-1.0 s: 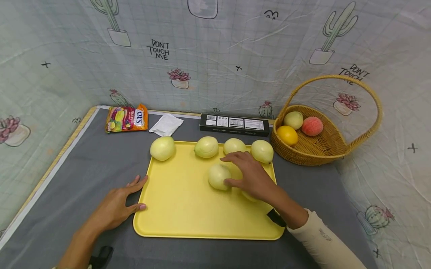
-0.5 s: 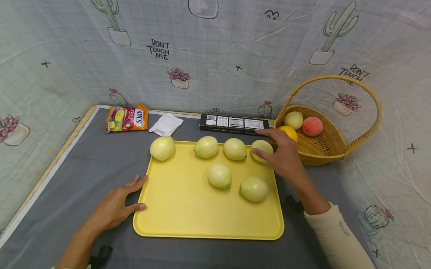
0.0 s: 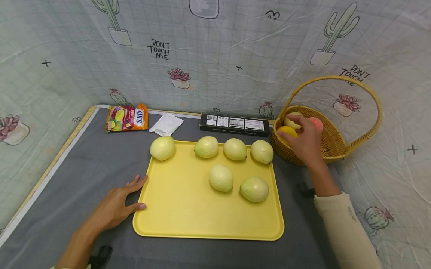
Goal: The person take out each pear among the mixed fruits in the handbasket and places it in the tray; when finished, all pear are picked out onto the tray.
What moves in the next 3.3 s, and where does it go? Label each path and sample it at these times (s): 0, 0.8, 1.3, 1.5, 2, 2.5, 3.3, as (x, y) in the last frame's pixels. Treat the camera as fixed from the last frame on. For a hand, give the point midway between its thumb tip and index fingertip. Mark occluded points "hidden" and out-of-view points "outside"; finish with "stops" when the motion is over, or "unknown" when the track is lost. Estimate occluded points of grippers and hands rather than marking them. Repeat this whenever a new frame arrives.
right hand: (282, 124) (295, 113) (293, 113) (293, 114) (299, 111) (293, 110) unknown

